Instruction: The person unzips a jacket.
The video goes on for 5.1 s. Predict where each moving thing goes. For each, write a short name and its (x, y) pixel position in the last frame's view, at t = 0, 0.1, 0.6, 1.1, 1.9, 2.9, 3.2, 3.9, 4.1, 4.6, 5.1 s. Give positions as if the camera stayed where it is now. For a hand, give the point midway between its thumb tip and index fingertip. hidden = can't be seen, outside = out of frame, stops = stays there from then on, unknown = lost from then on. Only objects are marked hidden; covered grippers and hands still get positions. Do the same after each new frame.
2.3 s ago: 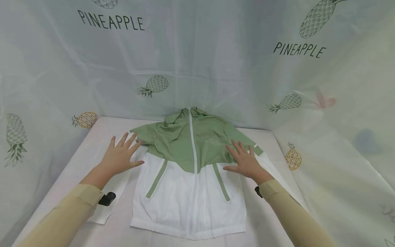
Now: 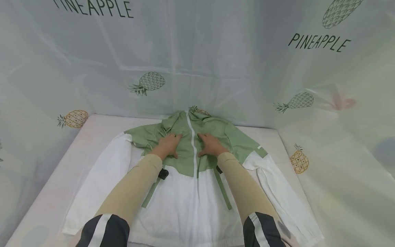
green and white zip jacket: (196, 176) (196, 175) (196, 169) (195, 162) stops
left hand: (180, 147) (180, 147) (177, 148) (176, 138) (178, 141) (185, 168) (186, 164) (182, 160) (180, 158) (181, 142) (184, 133)
right hand: (198, 146) (199, 146) (200, 146) (204, 139) (202, 142) (191, 140) (192, 140) (192, 147) (191, 150) (189, 155) (190, 160)

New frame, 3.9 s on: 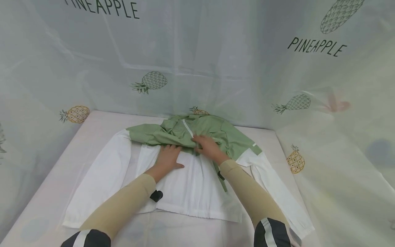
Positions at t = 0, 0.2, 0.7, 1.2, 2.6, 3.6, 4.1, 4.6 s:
left hand: (183, 158) (181, 156) (182, 140) (185, 132) unknown
right hand: (193, 145) (191, 148) (189, 153) (190, 158) (186, 129) stops

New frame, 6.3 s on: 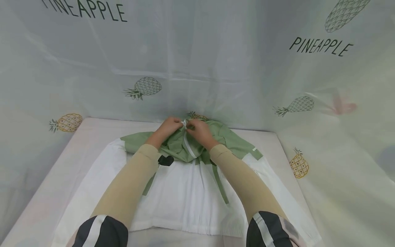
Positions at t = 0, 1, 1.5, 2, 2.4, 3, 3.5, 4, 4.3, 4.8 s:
left hand: (180, 127) (181, 133) (185, 127) (184, 118) (179, 113) (174, 107) (173, 116) (184, 141) (187, 152) (185, 154)
right hand: (185, 129) (186, 132) (188, 132) (187, 139) (189, 147) (194, 161) (193, 159) (192, 155) (190, 154) (187, 155)

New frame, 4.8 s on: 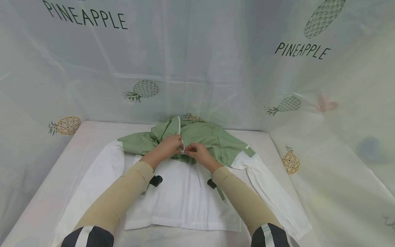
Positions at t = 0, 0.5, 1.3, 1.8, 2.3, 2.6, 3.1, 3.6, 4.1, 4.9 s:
left hand: (182, 153) (185, 143) (182, 127) (181, 124) (179, 126) (177, 126) (185, 156) (185, 179) (185, 179) (187, 172)
right hand: (184, 153) (187, 148) (188, 154) (189, 168) (189, 175) (188, 174) (188, 175) (188, 173) (189, 167) (190, 164)

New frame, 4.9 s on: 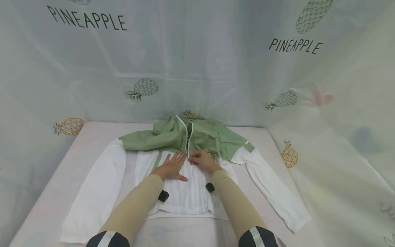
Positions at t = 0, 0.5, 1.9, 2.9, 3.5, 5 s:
left hand: (187, 168) (187, 169) (187, 169) (186, 187) (185, 183) (187, 180)
right hand: (190, 160) (190, 166) (192, 186) (192, 188) (193, 181) (192, 181)

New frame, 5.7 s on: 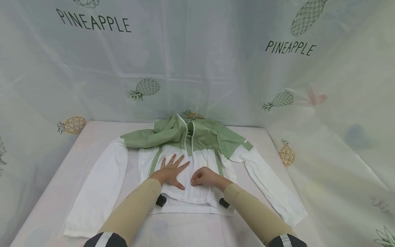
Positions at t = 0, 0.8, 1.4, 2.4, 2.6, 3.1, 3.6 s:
right hand: (192, 187) (192, 199) (193, 201) (193, 201) (194, 198) (195, 192) (194, 194)

